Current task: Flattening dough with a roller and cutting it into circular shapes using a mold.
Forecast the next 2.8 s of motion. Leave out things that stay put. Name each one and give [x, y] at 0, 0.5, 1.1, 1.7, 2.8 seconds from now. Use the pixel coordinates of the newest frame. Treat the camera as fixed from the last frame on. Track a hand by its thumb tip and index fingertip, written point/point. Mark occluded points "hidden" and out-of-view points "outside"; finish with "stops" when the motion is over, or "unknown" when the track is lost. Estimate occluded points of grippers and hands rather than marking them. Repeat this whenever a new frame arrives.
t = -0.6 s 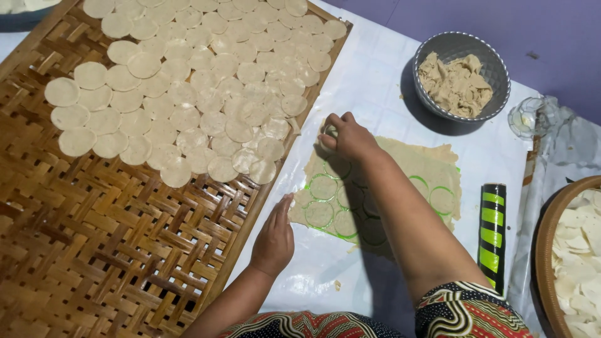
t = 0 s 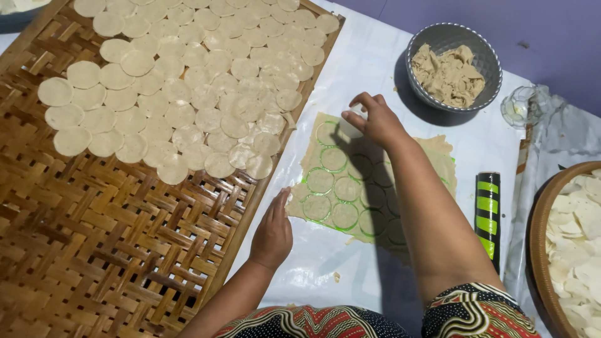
small round dough-cutting mold: [354, 121] [358, 138] [371, 131] [386, 144] [414, 152]
right hand: [346, 114]/[354, 107] [347, 133]/[357, 128] [363, 120]/[372, 116] [376, 139]/[387, 135] [407, 146]/[414, 139]

